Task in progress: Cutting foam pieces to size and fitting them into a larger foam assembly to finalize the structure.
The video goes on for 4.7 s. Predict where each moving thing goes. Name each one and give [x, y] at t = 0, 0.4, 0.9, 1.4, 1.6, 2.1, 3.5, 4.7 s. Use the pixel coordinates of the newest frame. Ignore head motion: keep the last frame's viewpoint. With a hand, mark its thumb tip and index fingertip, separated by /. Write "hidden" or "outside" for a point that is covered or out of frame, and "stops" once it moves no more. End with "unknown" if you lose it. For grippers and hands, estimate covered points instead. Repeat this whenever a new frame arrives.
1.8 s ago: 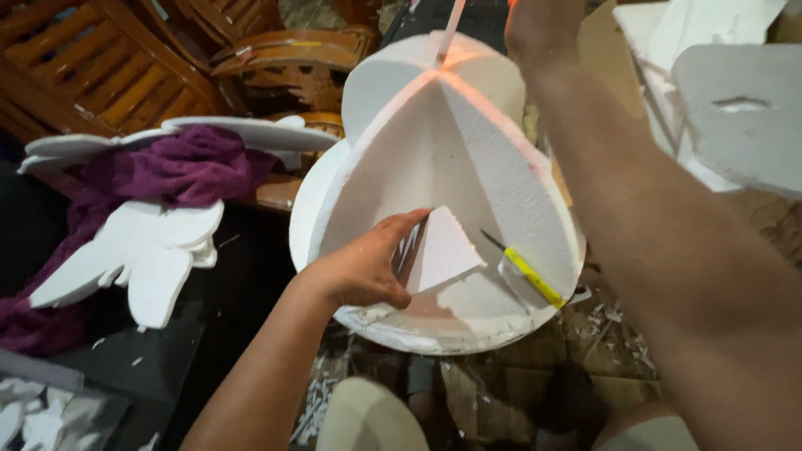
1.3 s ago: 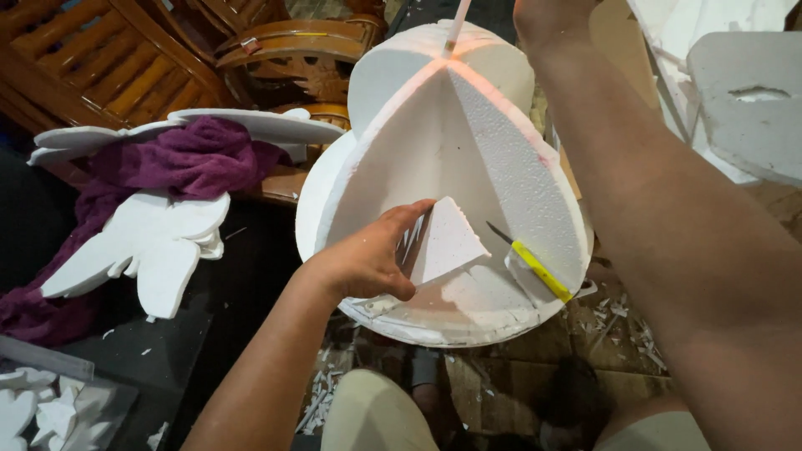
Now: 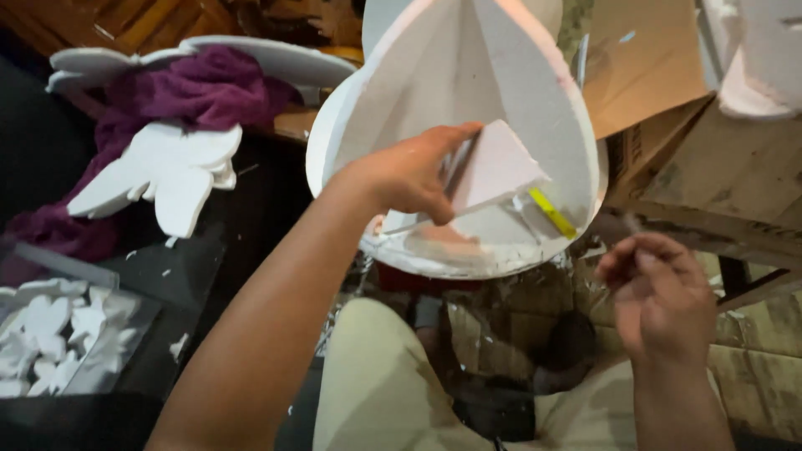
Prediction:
white trapezoid foam piece: [466, 182] [475, 211] [475, 220] [463, 218] [460, 222] [458, 224] [452, 219] [450, 224]
translucent glue stick: [634, 232] [585, 197] [568, 212] [561, 221] [557, 227] [557, 233] [543, 240] [540, 241]
left hand: [442, 220]/[476, 124] [449, 241]/[493, 169] [451, 250]/[494, 181] [390, 211]/[394, 194] [367, 235]/[382, 208] [372, 242]/[380, 216] [370, 238]/[376, 212] [396, 232]/[411, 189]
right hand: [641, 255]/[642, 243] [552, 242]/[572, 215] [537, 248]/[560, 227] [536, 251]/[552, 234] [530, 257]/[550, 240] [531, 263]/[549, 248] [528, 256]/[533, 245] [530, 263]/[534, 251]

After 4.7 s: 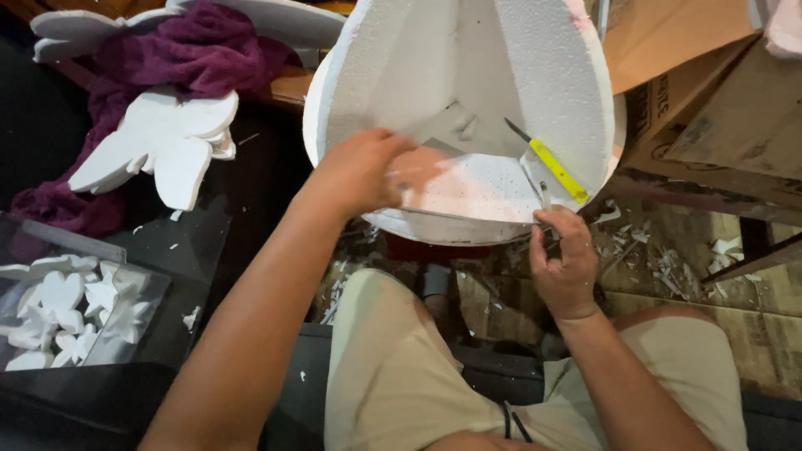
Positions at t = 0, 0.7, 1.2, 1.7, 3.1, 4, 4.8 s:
translucent glue stick: [548, 203] [558, 196] [559, 196] [563, 195] [570, 224] [560, 243] [570, 234]
left hand: [397, 197]/[412, 151] [432, 222]/[451, 151] [433, 221]/[447, 152] [433, 221]/[446, 155] [439, 223]/[452, 154] [436, 227]/[449, 159] [437, 224]/[452, 145]
right hand: [537, 226]/[541, 213] [543, 222]/[549, 209] [544, 221]/[551, 206] [552, 223]/[554, 206] [574, 232]/[577, 226] [565, 242]/[566, 243] [573, 233]/[571, 229]

